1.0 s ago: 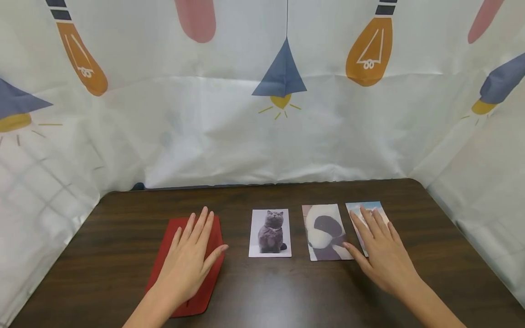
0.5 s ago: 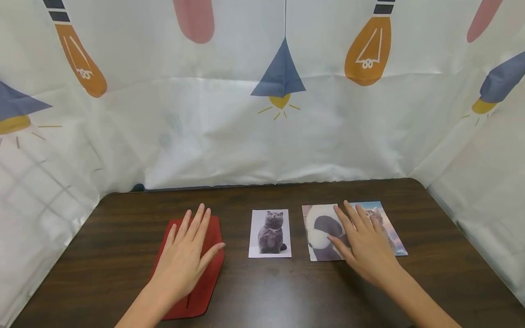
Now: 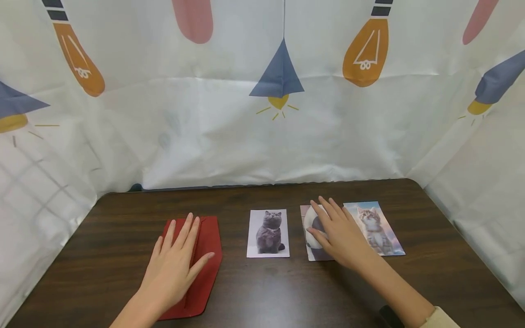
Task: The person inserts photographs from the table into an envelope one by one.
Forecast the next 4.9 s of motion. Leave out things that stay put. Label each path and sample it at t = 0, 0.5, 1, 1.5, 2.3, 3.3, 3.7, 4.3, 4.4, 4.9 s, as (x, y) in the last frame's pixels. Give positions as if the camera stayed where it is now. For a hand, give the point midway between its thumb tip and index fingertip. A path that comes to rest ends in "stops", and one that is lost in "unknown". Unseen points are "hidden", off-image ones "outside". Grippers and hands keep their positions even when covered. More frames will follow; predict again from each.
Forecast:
left hand: (196, 240) (183, 255) (176, 264) (180, 271) (177, 277) (168, 272) (171, 273) (170, 274) (170, 272) (170, 263)
right hand: (304, 217) (287, 214) (278, 210) (274, 213) (275, 217) (270, 210) (268, 209) (269, 207) stops

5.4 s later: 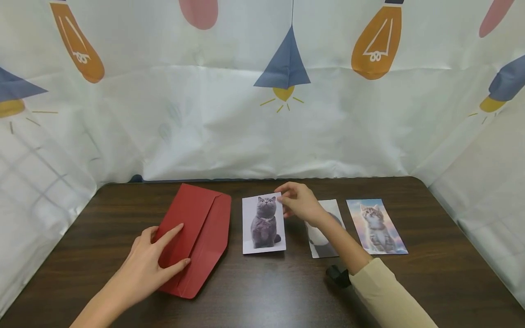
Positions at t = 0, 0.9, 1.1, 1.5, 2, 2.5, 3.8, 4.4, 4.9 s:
red envelope: (192, 239) (200, 223) (202, 222) (208, 220) (213, 217) (219, 214) (231, 209) stops
gray cat photograph: (263, 223) (263, 221) (263, 221) (264, 221) (264, 220) (263, 218) (264, 213) stops
left hand: (174, 245) (185, 232) (187, 230) (192, 228) (197, 225) (204, 221) (217, 217) stops
right hand: (268, 197) (271, 196) (272, 196) (273, 196) (274, 194) (274, 192) (279, 188) (277, 189) (275, 191)

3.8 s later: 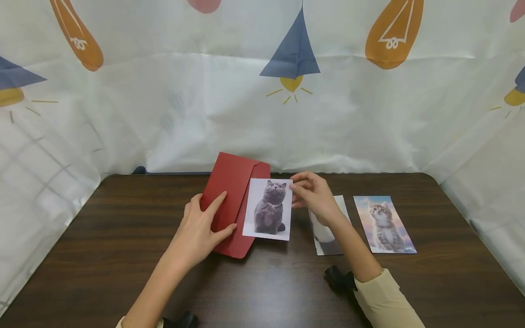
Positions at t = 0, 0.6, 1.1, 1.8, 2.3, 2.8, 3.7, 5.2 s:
red envelope: (235, 204) (238, 203) (239, 204) (240, 204) (243, 205) (245, 204) (248, 204) (254, 206)
gray cat photograph: (268, 209) (267, 209) (265, 210) (262, 212) (260, 214) (258, 216) (258, 219) (258, 225)
left hand: (220, 212) (224, 211) (224, 213) (225, 213) (226, 214) (227, 214) (231, 216) (238, 217)
right hand: (284, 184) (282, 184) (280, 186) (278, 189) (275, 191) (273, 194) (269, 197) (263, 200)

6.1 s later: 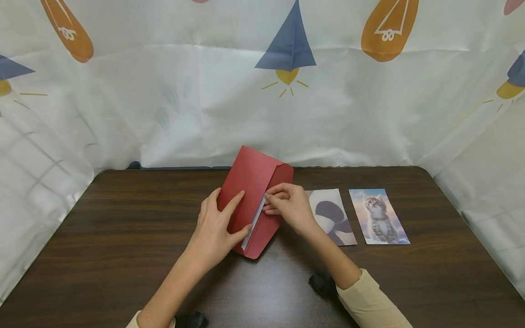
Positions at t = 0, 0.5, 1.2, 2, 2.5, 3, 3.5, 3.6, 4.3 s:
right hand: (257, 197) (257, 197) (260, 194) (278, 184) (291, 179) (301, 177) (309, 175) (311, 175) (317, 177)

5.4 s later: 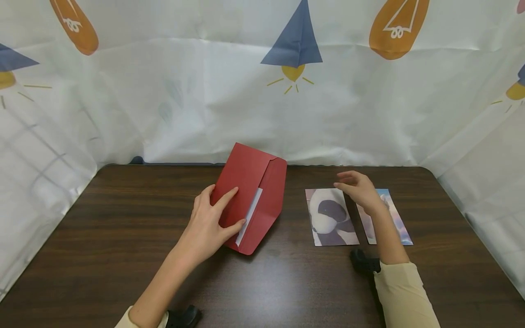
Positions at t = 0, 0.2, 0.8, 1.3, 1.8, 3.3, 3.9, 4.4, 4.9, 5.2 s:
panda plush photograph: (331, 217) (331, 217) (331, 217) (331, 217) (330, 217) (328, 213) (323, 210) (320, 207) (317, 206) (315, 205)
right hand: (331, 180) (332, 182) (333, 189) (333, 192) (333, 191) (337, 185) (338, 182) (336, 181) (334, 179) (333, 178)

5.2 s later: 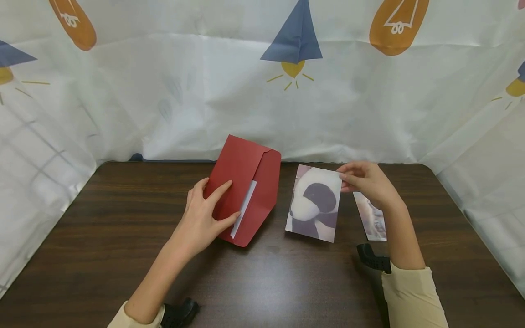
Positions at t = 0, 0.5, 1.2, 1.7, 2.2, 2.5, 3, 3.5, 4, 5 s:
red envelope: (241, 190) (243, 192) (247, 194) (249, 195) (251, 195) (252, 195) (253, 195) (254, 195) (254, 195) (258, 197)
gray cat photograph: (244, 210) (246, 211) (251, 212) (252, 213) (254, 214) (255, 214) (247, 234) (246, 238) stops
panda plush photograph: (314, 202) (311, 202) (302, 207) (296, 208) (291, 208) (287, 206) (282, 207) (276, 207) (273, 207) (269, 211)
left hand: (224, 200) (226, 202) (231, 205) (233, 206) (235, 206) (236, 206) stops
right hand: (332, 175) (330, 175) (321, 177) (316, 178) (312, 178) (308, 178) (302, 179) (298, 180) (294, 181) (288, 183)

